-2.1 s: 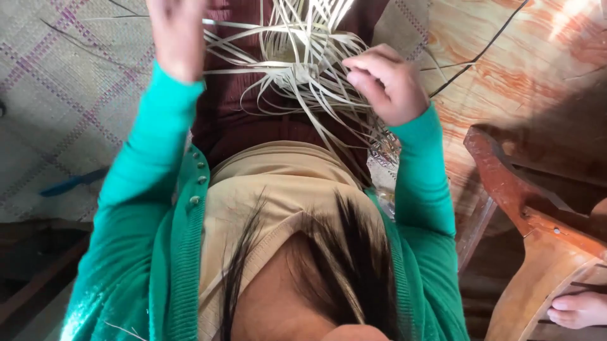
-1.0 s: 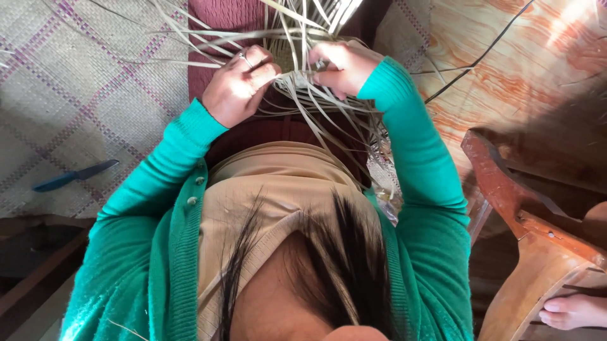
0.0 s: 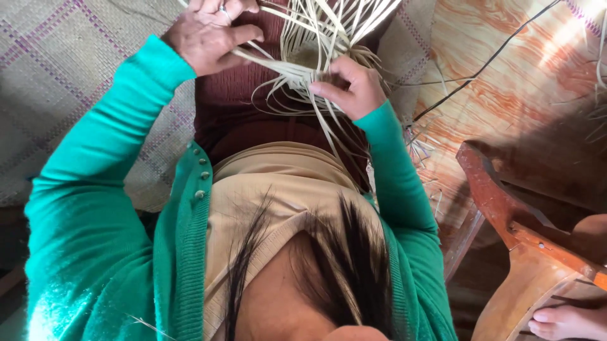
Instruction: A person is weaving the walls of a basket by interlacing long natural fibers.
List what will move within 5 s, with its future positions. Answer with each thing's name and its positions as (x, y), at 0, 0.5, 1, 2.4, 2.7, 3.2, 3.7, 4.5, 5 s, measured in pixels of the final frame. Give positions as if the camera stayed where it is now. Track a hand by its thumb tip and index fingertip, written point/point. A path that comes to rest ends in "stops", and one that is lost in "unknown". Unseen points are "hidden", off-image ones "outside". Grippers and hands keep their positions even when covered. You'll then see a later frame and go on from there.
partly woven straw basket with long loose fibers: (309, 64) (319, 50) hidden (317, 64) (317, 68) (317, 65) (313, 57) (325, 50) (331, 47)
left hand: (246, 63)/(259, 32) (257, 15)/(265, 4) unknown
right hand: (314, 85)/(329, 82) (281, 121)/(282, 92) (361, 171)/(360, 147) (321, 91)/(322, 91) (309, 101)/(311, 105) (323, 103)/(329, 100) (331, 76)/(326, 66) (312, 78)/(316, 78) (167, 192)/(140, 192)

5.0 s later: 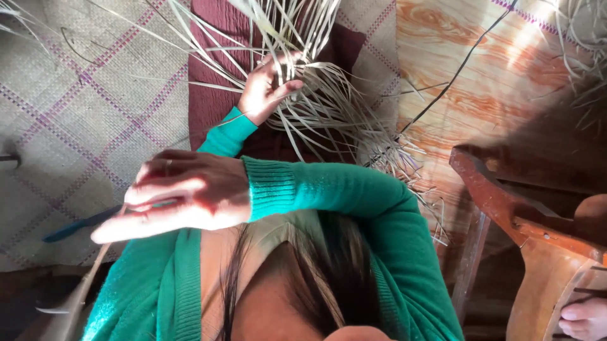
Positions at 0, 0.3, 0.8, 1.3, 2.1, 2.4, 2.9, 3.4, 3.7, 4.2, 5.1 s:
partly woven straw basket with long loose fibers: (296, 74) (282, 82) (278, 86) (273, 89) (276, 98) (274, 99) (271, 98) (274, 101) (275, 100) (281, 94) (275, 102)
left hand: (293, 78)/(289, 51) (250, 84)/(236, 63) (271, 91)/(262, 79) (257, 90)/(252, 82) (259, 105)/(254, 107) (254, 104)/(257, 103) (238, 95)/(239, 74) (264, 107)/(260, 105) (270, 112)/(266, 108) (269, 121)/(267, 103) (266, 116)/(266, 116)
right hand: (152, 210)/(126, 209) (297, 85)/(301, 61) (282, 123)/(285, 115) (277, 125)/(280, 114) (303, 104)/(285, 103) (301, 105)/(292, 107) (296, 106)/(287, 104) (299, 108)/(292, 106) (274, 105)/(277, 106) (248, 128)/(250, 120) (277, 108)/(278, 103)

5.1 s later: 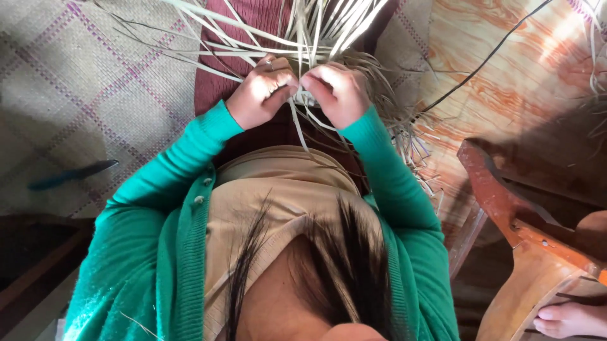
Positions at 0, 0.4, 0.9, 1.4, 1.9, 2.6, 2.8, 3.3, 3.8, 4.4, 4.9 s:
left hand: (292, 89)/(293, 90) (290, 81)/(294, 82) (294, 87)/(290, 88) (300, 93)/(298, 91) (297, 91)/(301, 86) (299, 85)/(297, 88) (300, 84)/(296, 89) (301, 87)/(293, 88) (299, 95)/(305, 91) (302, 96)/(312, 92) (299, 97)/(305, 96)
right hand: (307, 83)/(309, 77) (294, 103)/(299, 99) (300, 112)/(300, 98) (320, 77)/(324, 76) (317, 79)/(321, 77) (299, 110)/(299, 104) (302, 108)/(311, 105) (327, 69)/(332, 76) (326, 76)/(326, 66) (312, 78)/(315, 63) (313, 75)/(316, 66)

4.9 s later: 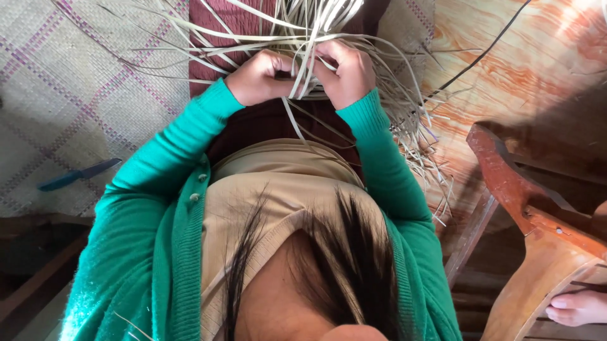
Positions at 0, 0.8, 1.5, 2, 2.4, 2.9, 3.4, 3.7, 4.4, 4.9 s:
left hand: (299, 87)/(305, 87) (299, 88)/(310, 87) (296, 80)/(307, 77) (302, 78)/(311, 76) (304, 80)/(306, 77) (307, 72)/(300, 71) (303, 72)/(303, 70) (304, 73)/(304, 70) (310, 80)/(315, 63) (255, 50)/(264, 57)
right hand: (311, 64)/(314, 55) (310, 74)/(314, 73) (318, 82)/(320, 80) (324, 65)/(329, 25) (304, 96)/(316, 75) (411, 86)/(431, 77) (336, 83)/(334, 73) (333, 79)/(333, 75) (300, 97)/(298, 92) (325, 74)/(320, 47)

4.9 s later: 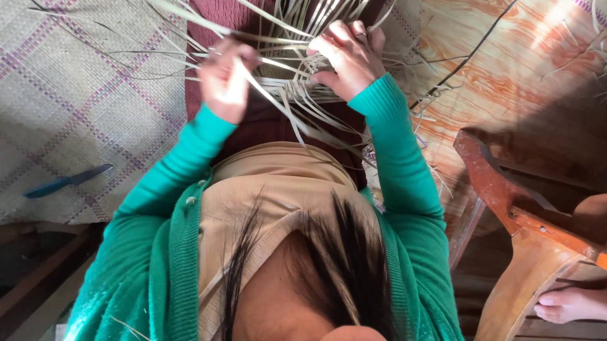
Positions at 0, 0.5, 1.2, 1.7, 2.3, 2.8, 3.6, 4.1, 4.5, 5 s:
left hand: (249, 57)/(259, 64) (285, 73)/(283, 49) (279, 76)/(279, 66) (284, 76)/(283, 72) (287, 81)/(288, 81) (288, 81)/(288, 79) (294, 79)/(292, 80) (300, 85)/(300, 80) (300, 88)/(298, 87) (295, 78)/(296, 81)
right hand: (317, 80)/(312, 55) (321, 77)/(310, 54) (288, 98)/(308, 96) (302, 89)/(314, 83) (302, 76)/(301, 66) (291, 98)/(290, 91) (289, 94)/(300, 80) (309, 66)/(317, 67) (322, 41)/(331, 33) (310, 75)/(316, 75)

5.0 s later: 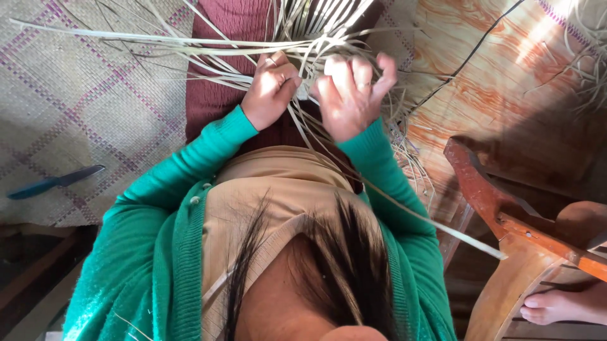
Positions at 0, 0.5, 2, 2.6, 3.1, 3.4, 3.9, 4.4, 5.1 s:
partly woven straw basket with long loose fibers: (306, 74) (308, 73) (303, 70) (296, 61) (295, 65) (290, 70) stops
left hand: (297, 83)/(298, 87) (301, 80)/(295, 86) (307, 85)/(298, 72) (297, 75)/(306, 64) (277, 4)/outside (270, 27)/(275, 12) (281, 58)/(287, 46) (282, 58)/(280, 46) (276, 73)/(271, 75)
right hand: (313, 82)/(320, 82) (307, 103)/(312, 92) (424, 7)/outside (306, 79)/(306, 64) (296, 84)/(305, 81) (295, 80)/(301, 66) (294, 87)/(292, 65) (291, 87)/(292, 64) (288, 104)/(291, 68)

